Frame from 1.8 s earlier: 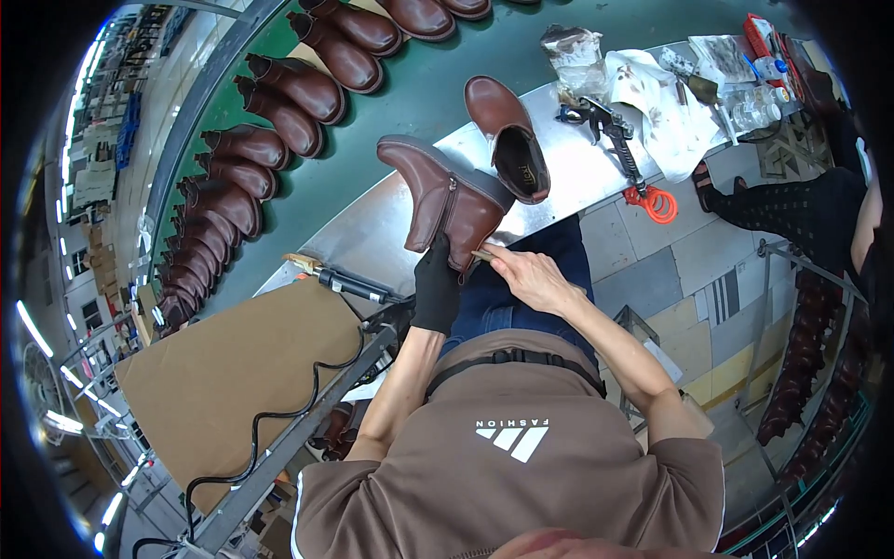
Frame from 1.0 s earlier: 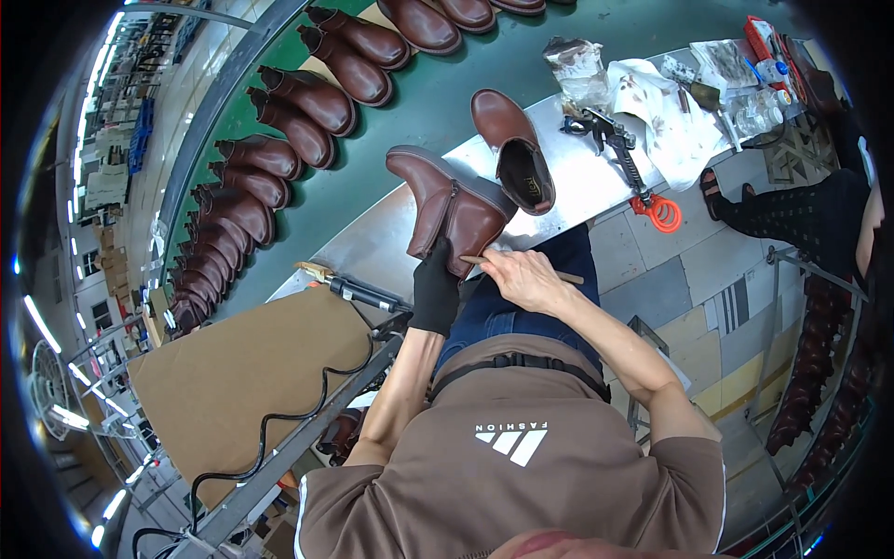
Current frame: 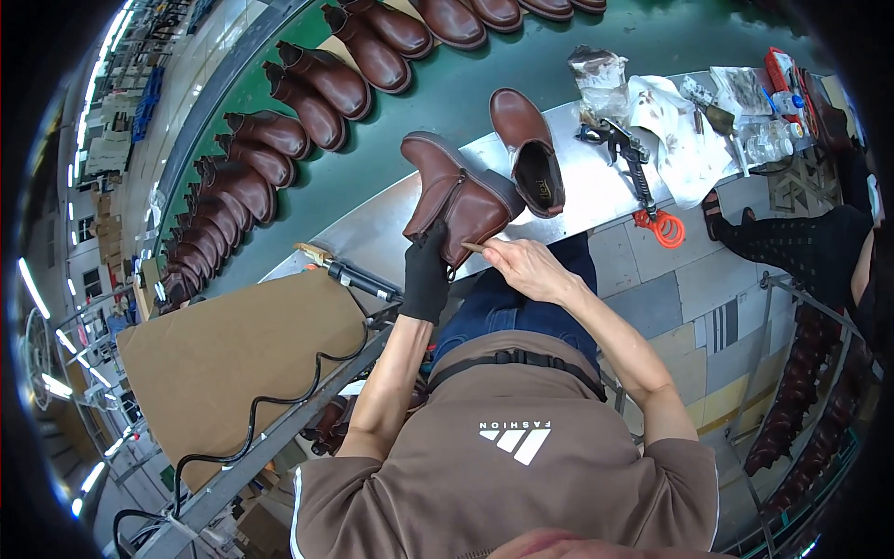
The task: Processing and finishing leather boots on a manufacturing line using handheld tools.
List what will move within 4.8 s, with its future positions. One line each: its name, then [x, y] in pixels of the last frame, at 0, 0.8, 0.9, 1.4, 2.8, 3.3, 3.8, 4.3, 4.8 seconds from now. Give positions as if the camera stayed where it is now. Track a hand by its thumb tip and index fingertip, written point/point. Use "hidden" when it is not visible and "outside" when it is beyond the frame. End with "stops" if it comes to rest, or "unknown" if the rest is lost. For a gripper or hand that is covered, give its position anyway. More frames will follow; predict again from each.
brown leather ankle boot: [460, 198] [455, 195] [456, 195] [456, 196] [474, 202] [490, 203] [479, 142] [469, 179] [397, 227]
brown leather ankle boot: [527, 151] [527, 151] [527, 151] [527, 151] [527, 151] [536, 174] [536, 128] [526, 171] [466, 269]
thin wooden stick tool: [517, 260] [508, 253] [509, 254] [506, 260] [688, 140] stops
left hand: [450, 234]/[453, 225] [437, 225]/[444, 217] [440, 228]/[446, 222] [438, 224]/[448, 238] [446, 255]/[447, 243] [495, 222]/[493, 202] [516, 181]/[498, 147] [498, 210]/[495, 167] [439, 185]/[432, 146]
right hand: [488, 252]/[493, 255] [487, 240]/[494, 253] [487, 242]/[493, 254] [482, 244]/[492, 261] [585, 151]/[580, 152] [562, 163]/[546, 170] [575, 136]/[558, 145] [556, 95]/[529, 72] [445, 201]/[443, 191]

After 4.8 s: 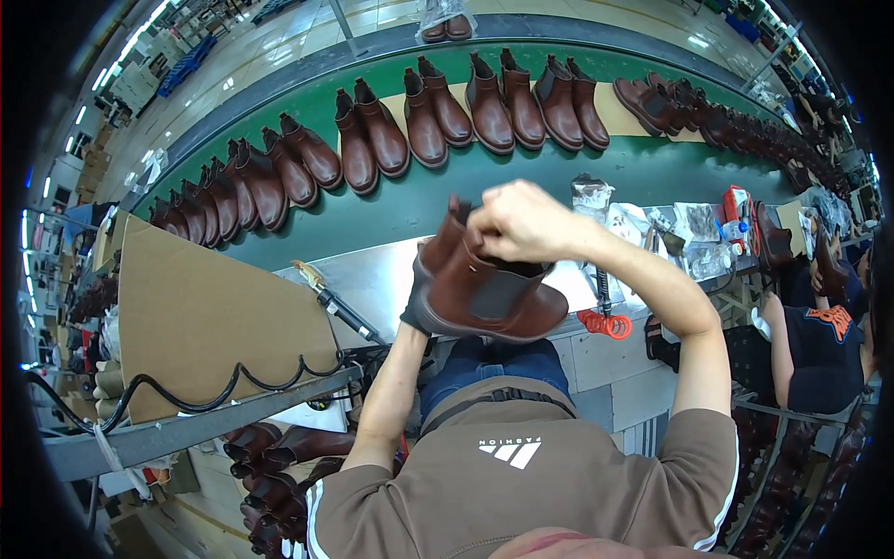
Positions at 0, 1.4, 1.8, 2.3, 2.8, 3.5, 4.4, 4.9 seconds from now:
brown leather ankle boot: [447, 252] [499, 207] [506, 202] [496, 246] [521, 253] [521, 253] [494, 273] [540, 244]
brown leather ankle boot: [496, 291] [451, 205] [468, 204] [456, 246] [494, 264] stops
spray gun with plastic-wrapped cup: [595, 224] [580, 243] [593, 236] [558, 237] [576, 238] stops
stained white cloth: [631, 231] [631, 231] [631, 231] [631, 231] [636, 209] [690, 249] [714, 308] [706, 270]
clear plastic bottle: [710, 260] [710, 260] [710, 260] [710, 260] [710, 260] [710, 260] [719, 290] [710, 255]
left hand: [473, 238]/[475, 210] [455, 209]/[449, 193] [460, 207]/[465, 198] [430, 254]/[432, 242] [406, 231]/[398, 222] [618, 263]/[616, 259] [457, 251]/[463, 249] [563, 253]/[573, 257]
right hand: [484, 246]/[482, 240] [579, 275]/[587, 270] [576, 268]/[575, 259] [551, 264]/[561, 268] [628, 236]/[628, 234] [651, 254]/[640, 239] [713, 303]/[697, 298] [711, 258]/[721, 264]

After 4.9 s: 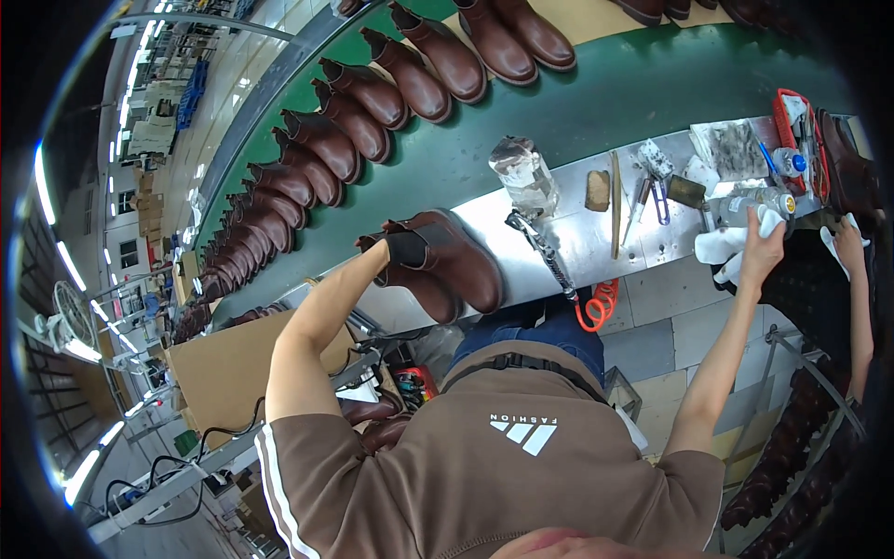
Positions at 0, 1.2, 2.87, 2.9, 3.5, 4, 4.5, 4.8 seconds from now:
brown leather ankle boot: [454, 259] [438, 177] [432, 175] [433, 175] [450, 172] [408, 193] [423, 220] [433, 206]
spray gun with plastic-wrapped cup: [534, 221] [534, 221] [534, 221] [534, 221] [534, 221] [534, 221] [545, 207] [529, 242]
stained white cloth: [729, 246] [377, 316] [428, 333] [426, 322] [457, 349] [643, 191] [646, 205] [646, 205]
left hand: [465, 277]/[486, 273] [400, 211]/[416, 180] [415, 210]/[427, 189] [412, 213]/[424, 193] [419, 207]/[430, 183] [318, 195]/[325, 171] [317, 155]/[326, 131] [366, 133]/[380, 110]
right hand: [752, 213]/[768, 220] [436, 268]/[419, 250] [458, 291]/[440, 274] [463, 277]/[445, 258] [475, 301]/[458, 284] [618, 222]/[636, 193] [546, 243]/[551, 242] [543, 305]/[542, 276]

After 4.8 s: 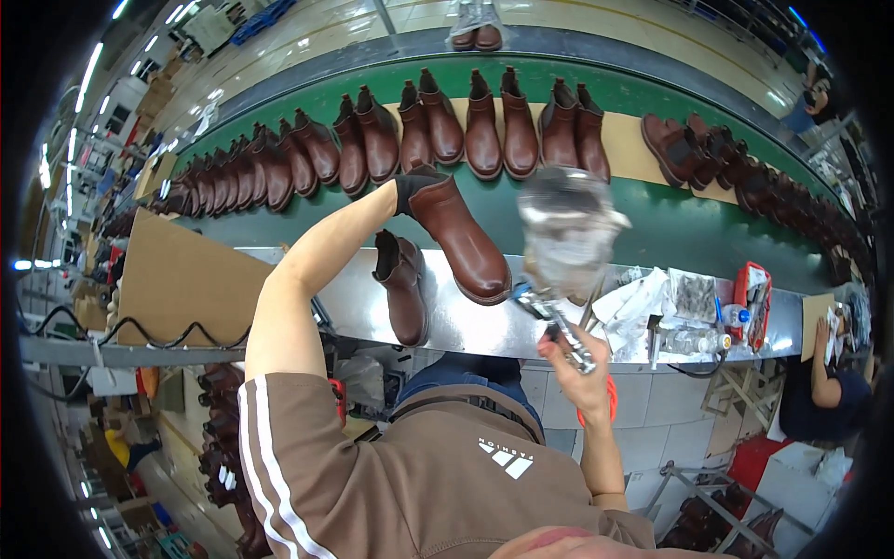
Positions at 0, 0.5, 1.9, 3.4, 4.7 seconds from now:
brown leather ankle boot: [461, 238] [457, 248] [457, 260] [468, 236] [463, 289]
spray gun with plastic-wrapped cup: [556, 291] [510, 283] [522, 277] [507, 286] [535, 275]
left hand: [448, 149]/[468, 139] [465, 183]/[489, 177] [445, 272]/[480, 268] [473, 251]/[499, 251] [459, 256]/[467, 261]
right hand: [540, 346]/[544, 324] [511, 344]/[523, 321] [501, 319]/[511, 320] [492, 332]/[507, 311] [522, 301]/[534, 309]

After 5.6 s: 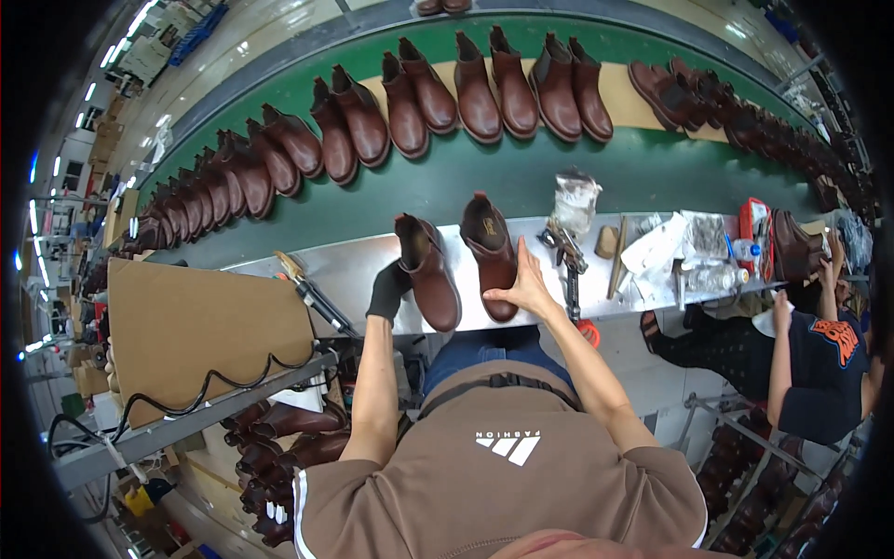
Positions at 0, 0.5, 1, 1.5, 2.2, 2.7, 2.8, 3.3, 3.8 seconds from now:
brown leather ankle boot: [492, 259] [485, 252] [477, 207] [479, 192] [480, 186] [467, 182] [470, 191] [480, 224] [466, 206]
brown leather ankle boot: [427, 274] [433, 259] [427, 223] [432, 206] [435, 204] [428, 190] [420, 191] [423, 211] [426, 209]
spray gun with plastic-wrapped cup: [566, 238] [566, 238] [562, 238] [549, 234] [530, 212] [503, 228] [487, 233] [505, 206] [496, 225]
left hand: [406, 273]/[415, 266] [430, 259]/[444, 249] [441, 225]/[444, 208] [447, 195]/[450, 179] [444, 198]/[449, 184] [426, 186]/[432, 173] [428, 186]/[435, 173] [423, 214]/[431, 201] [421, 204]/[431, 191]
right hand: [485, 301]/[522, 243] [497, 282]/[518, 222] [555, 286]/[572, 275] [536, 287]/[538, 269] [513, 266]/[527, 237] [496, 288]/[508, 256] [485, 296]/[492, 263] [501, 271]/[514, 232] [490, 289]/[505, 244]

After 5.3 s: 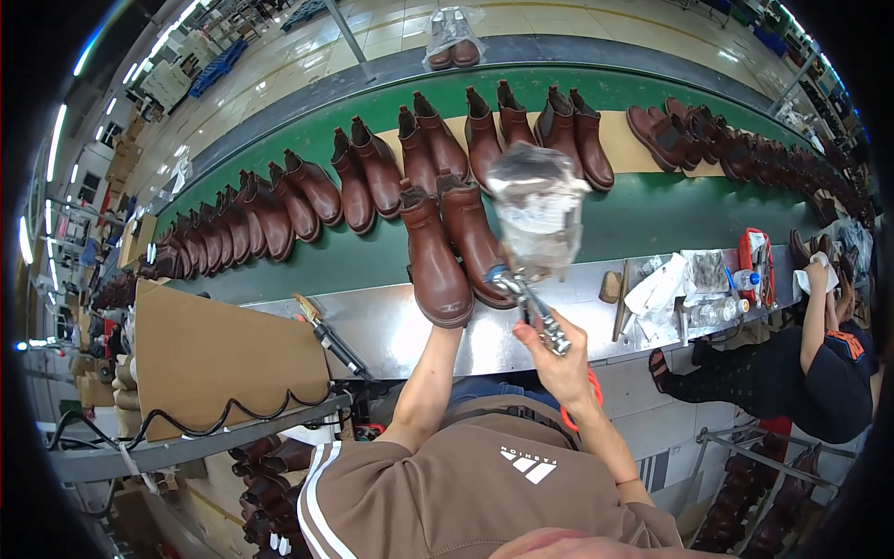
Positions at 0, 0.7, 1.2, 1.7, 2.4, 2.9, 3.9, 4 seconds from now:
brown leather ankle boot: [475, 245] [484, 270] [504, 263] stops
brown leather ankle boot: [434, 259] [448, 287] [399, 297] [491, 253] [520, 238] [522, 252] [555, 321] [554, 322]
spray gun with plastic-wrapped cup: [525, 277] [577, 288] [561, 300] stops
stained white cloth: [657, 288] [657, 288] [658, 283] [664, 278] [685, 367] [678, 363] [673, 316] [670, 319]
left hand: [433, 246]/[445, 236] [429, 284]/[446, 270] [393, 303]/[409, 289] [465, 241]/[510, 245] [484, 243]/[519, 236] [517, 269]/[528, 259] [541, 294]/[553, 293] [540, 298]/[554, 298]
right hand: [518, 330]/[530, 302] [567, 317]/[577, 324] [632, 302]/[645, 304] [668, 328]/[672, 320] [716, 349]/[722, 340] [678, 363]/[688, 346] [629, 293]/[624, 233] [630, 298]/[624, 237]

